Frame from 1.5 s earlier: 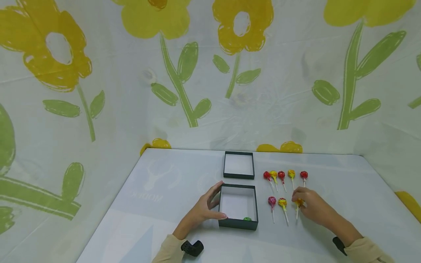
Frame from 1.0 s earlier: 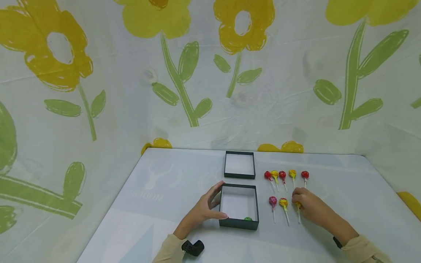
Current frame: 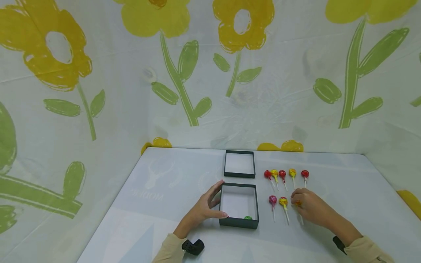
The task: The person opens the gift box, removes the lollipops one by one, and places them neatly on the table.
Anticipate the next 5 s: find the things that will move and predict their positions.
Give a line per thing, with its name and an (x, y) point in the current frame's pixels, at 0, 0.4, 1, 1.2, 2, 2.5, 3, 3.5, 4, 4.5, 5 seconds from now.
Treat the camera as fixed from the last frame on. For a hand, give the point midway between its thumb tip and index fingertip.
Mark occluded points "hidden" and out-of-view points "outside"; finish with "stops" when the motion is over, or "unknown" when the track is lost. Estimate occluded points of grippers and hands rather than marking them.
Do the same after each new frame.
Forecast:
right hand: (292, 209) (292, 208) (292, 205) (290, 201) (270, 195) (257, 199) (242, 205) (237, 215) (240, 218) stops

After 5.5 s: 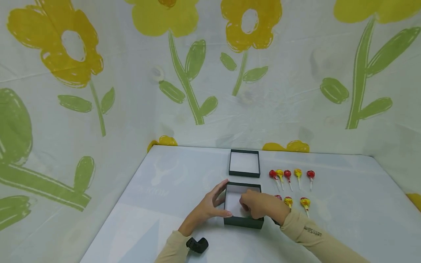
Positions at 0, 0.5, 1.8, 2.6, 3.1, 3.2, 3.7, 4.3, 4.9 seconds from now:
green lollipop: hidden hidden (258, 191) (273, 191) (284, 193) (287, 193) (297, 195) (307, 197) (315, 199)
right hand: (249, 216) (246, 211) (253, 197) (269, 195) (279, 198) (282, 198) (293, 199) (301, 201) (309, 203)

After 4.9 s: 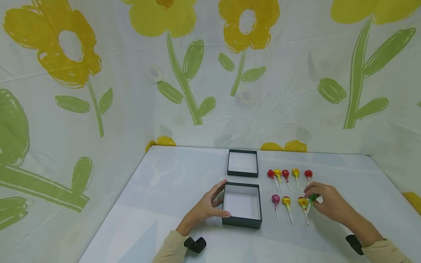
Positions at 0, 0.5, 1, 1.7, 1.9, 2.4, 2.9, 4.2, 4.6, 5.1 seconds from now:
green lollipop: (312, 199) (316, 201) (318, 203) stops
right hand: (307, 202) (311, 204) (314, 207) (316, 209) (316, 208) (315, 203) (305, 195) (249, 200) (236, 211) (228, 212)

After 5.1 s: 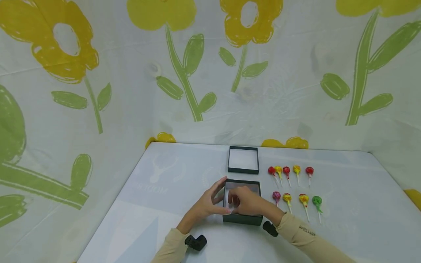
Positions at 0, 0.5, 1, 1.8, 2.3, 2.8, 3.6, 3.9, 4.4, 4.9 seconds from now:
pink lollipop: hidden (232, 208) (232, 209) (235, 207) (232, 201) (235, 197) (247, 189) (257, 186) (275, 186) (296, 187)
right hand: (228, 210) (231, 197) (228, 208) (230, 209) (229, 203) (230, 198) (243, 187) (253, 184) (272, 184) (294, 182)

